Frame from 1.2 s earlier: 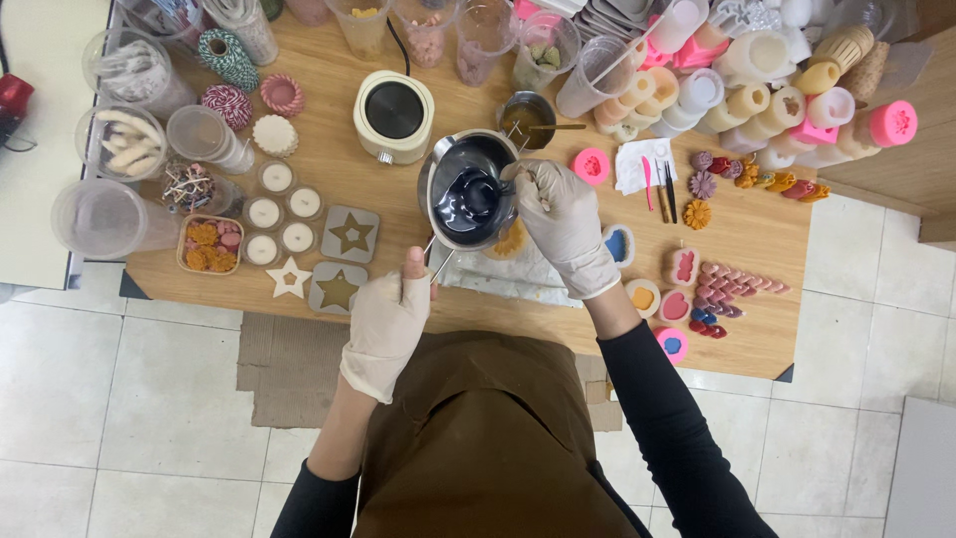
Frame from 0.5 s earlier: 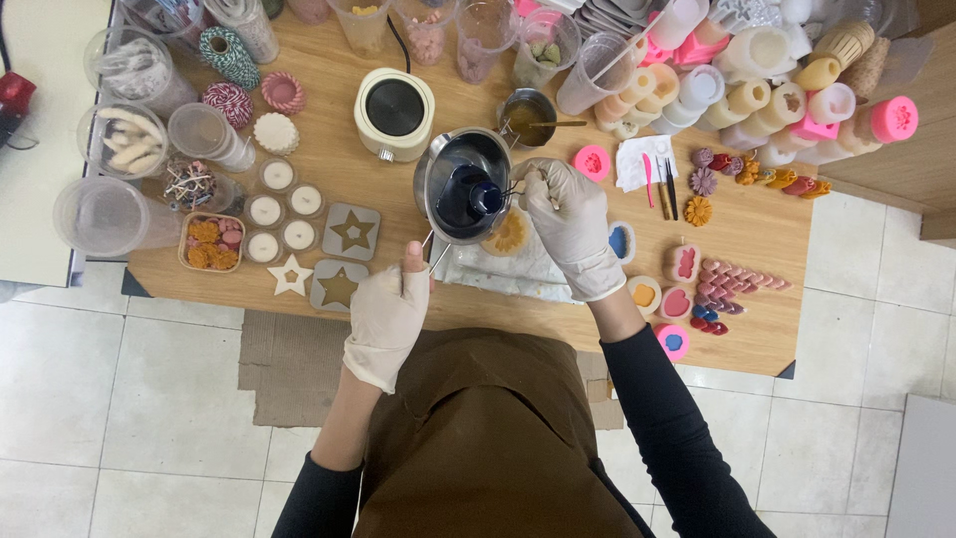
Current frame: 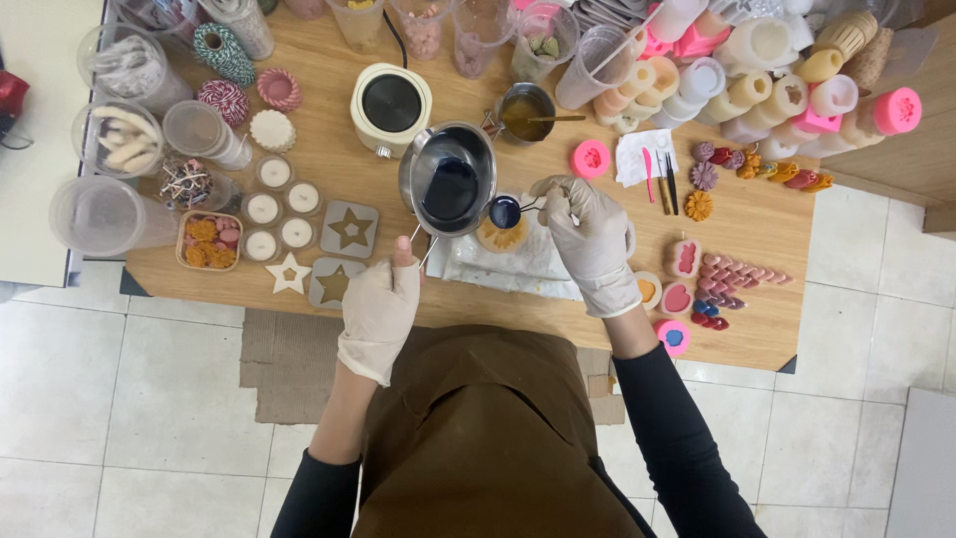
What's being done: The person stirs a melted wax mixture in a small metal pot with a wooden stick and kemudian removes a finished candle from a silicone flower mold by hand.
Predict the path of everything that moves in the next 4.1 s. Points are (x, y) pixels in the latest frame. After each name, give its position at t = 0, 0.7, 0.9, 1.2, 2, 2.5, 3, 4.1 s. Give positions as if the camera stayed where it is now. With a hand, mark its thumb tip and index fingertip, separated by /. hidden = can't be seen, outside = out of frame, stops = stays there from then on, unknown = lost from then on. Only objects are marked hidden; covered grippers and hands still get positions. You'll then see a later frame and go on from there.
small metal ladle spoon: (508, 211) (519, 217) (518, 214) (517, 214) (478, 179) (474, 178) (480, 192) (518, 214)
right hand: (554, 190)/(542, 192) (546, 212)/(543, 209) (541, 218)/(539, 209) (527, 240)/(516, 224) (508, 186)/(505, 170) (508, 177)/(504, 173) (519, 174)/(513, 172) (546, 212)/(544, 207)

